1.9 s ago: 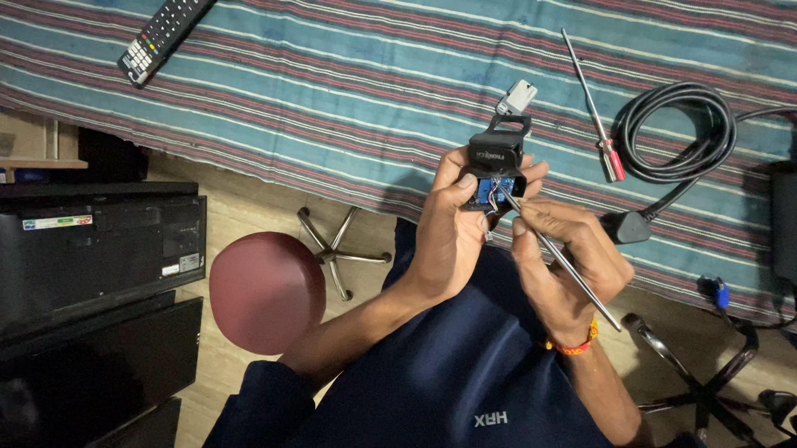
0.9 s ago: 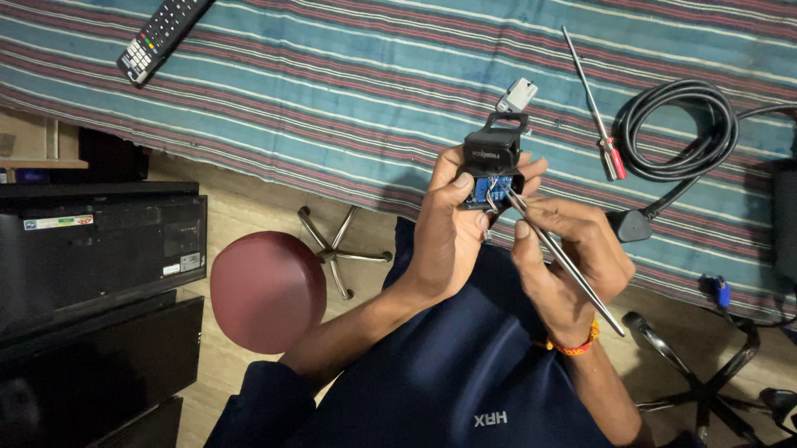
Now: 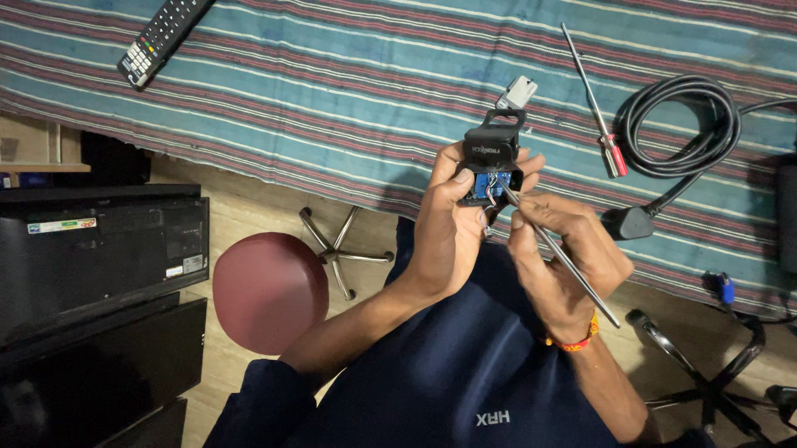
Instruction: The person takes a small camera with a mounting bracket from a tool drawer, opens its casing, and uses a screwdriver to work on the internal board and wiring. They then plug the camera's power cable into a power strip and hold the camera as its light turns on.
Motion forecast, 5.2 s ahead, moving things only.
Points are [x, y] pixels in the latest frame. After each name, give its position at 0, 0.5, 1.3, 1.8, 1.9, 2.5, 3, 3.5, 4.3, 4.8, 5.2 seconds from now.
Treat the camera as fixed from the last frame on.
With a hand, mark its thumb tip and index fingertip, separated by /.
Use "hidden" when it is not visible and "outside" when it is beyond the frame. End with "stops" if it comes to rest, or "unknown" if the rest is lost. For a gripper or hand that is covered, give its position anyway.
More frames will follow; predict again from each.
small black webcam with clip and cable: [489, 178] [489, 178] [487, 177] [486, 174] [486, 174] [488, 174] [428, 144] [377, 147] [440, 198] [530, 327] [601, 402]
long metal tweezers: [560, 255] [562, 254] [559, 253] [554, 254] [552, 251] [551, 252] [580, 157] [537, 145] stops
left hand: [467, 173]/[494, 145] [465, 170]/[491, 146] [464, 172]/[490, 145] [459, 166]/[487, 147] [459, 166]/[488, 144] [459, 160]/[490, 144] [395, 130]/[435, 115] [337, 138]/[371, 126] [410, 196]/[431, 170] [554, 352]/[526, 296] [612, 433]/[611, 375]
right hand: [521, 212]/[532, 204] [517, 213]/[530, 206] [516, 209]/[528, 201] [507, 216]/[522, 204] [506, 214]/[521, 203] [511, 214]/[518, 201] [549, 159]/[571, 150] [466, 156]/[472, 136] [526, 172]/[530, 167] [603, 321]/[607, 300] [654, 388]/[657, 366]

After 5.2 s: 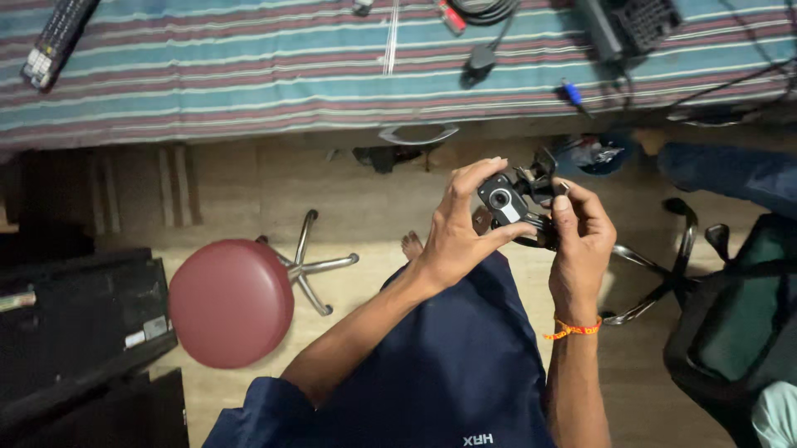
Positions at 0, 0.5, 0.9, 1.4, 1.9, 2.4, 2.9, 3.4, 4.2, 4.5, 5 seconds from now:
small black webcam with clip and cable: [504, 200] [673, 174] [749, 94] outside outside outside outside outside outside outside outside
left hand: [529, 233]/[495, 163] [685, 214]/[669, 137] [759, 149]/[754, 57] outside outside outside outside outside outside outside outside
right hand: [559, 199]/[557, 185] [763, 187]/[751, 175] outside outside outside outside outside outside outside outside outside

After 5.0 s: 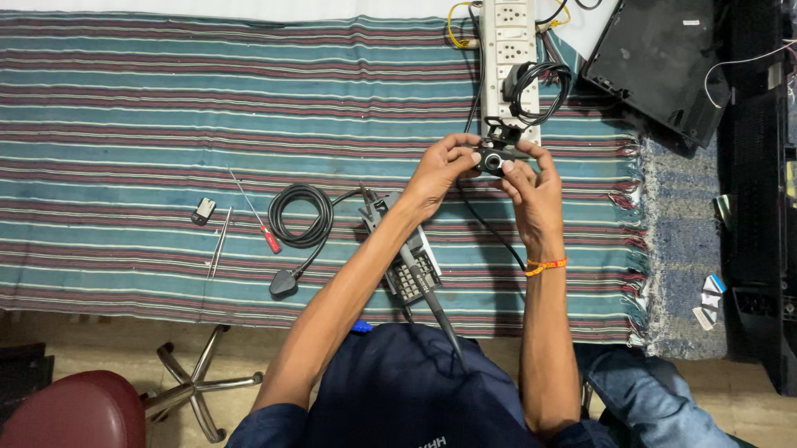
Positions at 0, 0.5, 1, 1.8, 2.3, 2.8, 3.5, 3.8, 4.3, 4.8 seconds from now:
left hand: [478, 155]/[480, 142] [483, 157]/[484, 149] [482, 156]/[482, 151] [479, 159]/[483, 150] [483, 164]/[485, 153] [484, 165]/[486, 155] [494, 164]/[489, 175] [491, 179]/[496, 167] [487, 192]/[485, 152] [480, 180]/[479, 153]
right hand: [506, 164]/[518, 146] [507, 170]/[520, 153] [505, 168]/[516, 154] [512, 162]/[515, 154] [515, 157]/[515, 160] [517, 159]/[517, 160] [519, 161]/[517, 163] [521, 161]/[520, 161] [520, 164]/[518, 165] [531, 165]/[514, 156]

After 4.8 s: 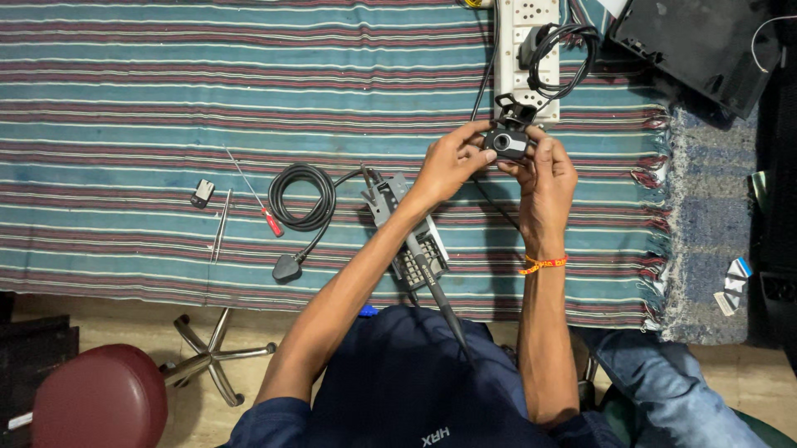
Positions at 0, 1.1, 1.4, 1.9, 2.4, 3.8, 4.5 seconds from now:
small black webcam with clip and cable: [507, 141] [536, 149] [532, 149] [518, 140] [511, 134] [507, 139] [506, 142]
left hand: [491, 156]/[491, 126] [511, 165]/[518, 145] [517, 166]/[522, 146] [513, 157]/[512, 130] [498, 139]/[503, 131] [489, 131]/[497, 138] [483, 129]/[497, 137]
right hand: [548, 140]/[529, 130] [563, 148]/[526, 124] [557, 147]/[529, 124] [545, 138]/[519, 131] [521, 142]/[526, 118] stops

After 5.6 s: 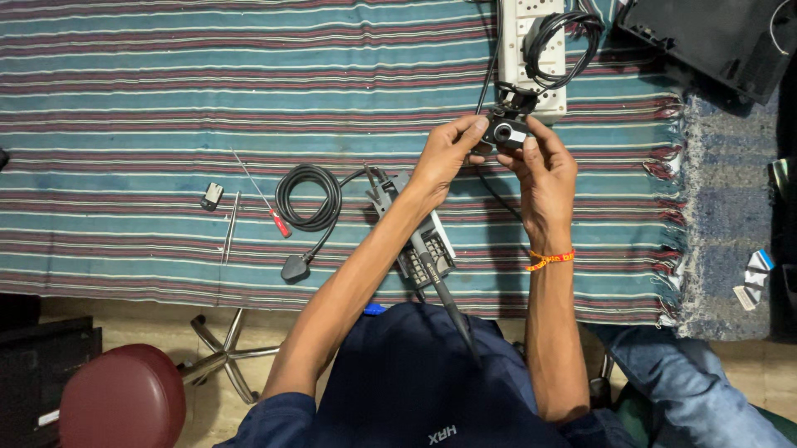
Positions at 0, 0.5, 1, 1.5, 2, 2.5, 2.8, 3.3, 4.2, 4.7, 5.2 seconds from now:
small black webcam with clip and cable: [507, 132] [504, 127] [506, 127] [506, 130] [512, 127] [502, 119] [499, 120] [496, 125] [470, 113] [478, 121] [482, 120]
left hand: [482, 123]/[493, 120] [487, 125]/[495, 118] [490, 124]/[498, 124] [489, 127]/[497, 119] [495, 123]/[506, 115] [484, 118]/[496, 116] [482, 118]/[495, 116] [480, 122]/[493, 120] [454, 114]/[467, 103] [460, 119]/[469, 102] [466, 119]/[474, 103]
right hand: [530, 138]/[525, 119] [546, 115]/[546, 103] outside outside/[570, 24] [578, 34]/[567, 18] [582, 32]/[576, 20] [607, 32]/[575, 40] [598, 58]/[600, 41] [586, 115]/[581, 112] [585, 113]/[579, 109] outside

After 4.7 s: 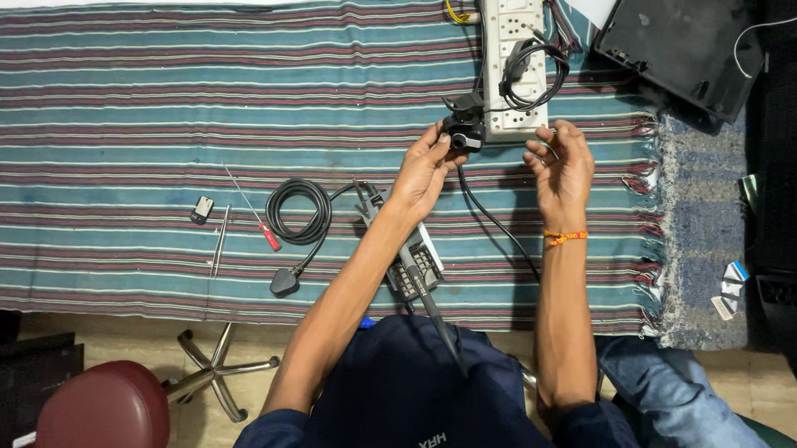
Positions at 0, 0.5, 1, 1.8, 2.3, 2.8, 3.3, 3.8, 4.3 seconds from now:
small black webcam with clip and cable: [464, 137] [469, 136] [480, 137] stops
left hand: [447, 135]/[456, 119] [453, 135]/[461, 120] [463, 134]/[472, 122] stops
right hand: [566, 130]/[561, 126] [532, 17]/[540, 12] outside/[529, 25] [497, 37]/[522, 43] [496, 43]/[517, 44] [494, 39]/[520, 49] [498, 40]/[518, 44] [513, 47]/[529, 31] [526, 35]/[541, 22]

